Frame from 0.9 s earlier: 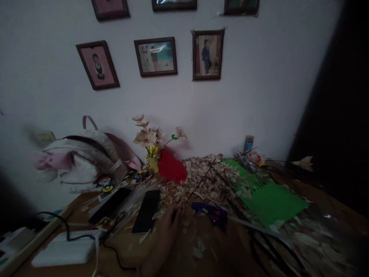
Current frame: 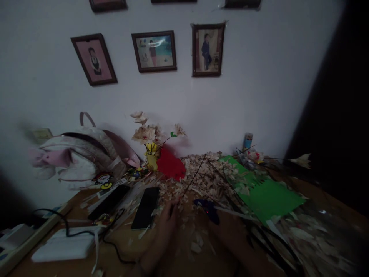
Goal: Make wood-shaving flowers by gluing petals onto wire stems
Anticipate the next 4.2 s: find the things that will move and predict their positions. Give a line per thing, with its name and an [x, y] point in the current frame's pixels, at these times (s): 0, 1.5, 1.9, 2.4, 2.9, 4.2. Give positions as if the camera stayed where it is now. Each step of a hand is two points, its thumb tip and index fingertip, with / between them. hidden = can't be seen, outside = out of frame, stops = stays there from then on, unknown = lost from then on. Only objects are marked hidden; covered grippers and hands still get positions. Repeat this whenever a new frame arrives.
left hand: [178, 205]/[180, 204] [182, 208]/[184, 210] [186, 215]/[187, 211] [196, 221]/[194, 224] [193, 221]/[193, 222] [198, 220]/[196, 227]
right hand: [210, 217]/[209, 210] [197, 235]/[191, 232] [194, 227]/[192, 228] [196, 223]/[194, 224] [198, 222]/[195, 223] [198, 221]/[197, 219]

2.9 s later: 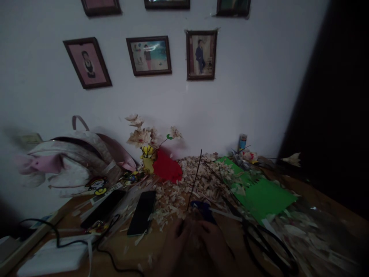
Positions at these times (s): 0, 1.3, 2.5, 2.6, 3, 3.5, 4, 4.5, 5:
right hand: [195, 225]/[193, 226] [195, 224]/[194, 222] [194, 226]/[190, 223] [193, 227]/[190, 223] [195, 222]/[191, 226] [194, 224]/[191, 222] [198, 222]/[197, 220] [194, 224]/[194, 226] [196, 224]/[193, 226]

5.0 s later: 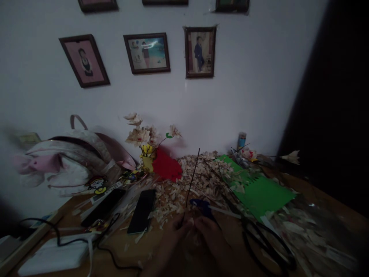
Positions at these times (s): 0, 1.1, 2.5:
thin dark wire stem: [191, 181] [183, 181] [179, 180]

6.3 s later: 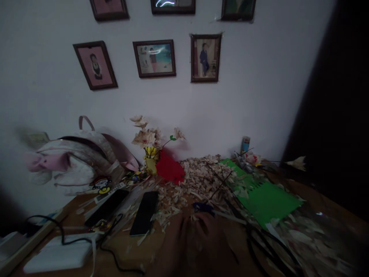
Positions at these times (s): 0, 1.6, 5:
thin dark wire stem: [216, 192] [206, 193] [176, 181]
right hand: [198, 222]/[193, 218] [200, 214]/[195, 223] [196, 222]/[196, 223]

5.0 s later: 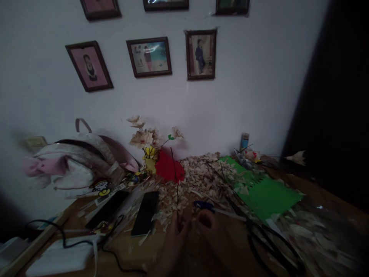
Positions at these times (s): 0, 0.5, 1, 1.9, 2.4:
thin dark wire stem: [176, 181] [182, 180] [188, 181] [199, 184] [200, 184]

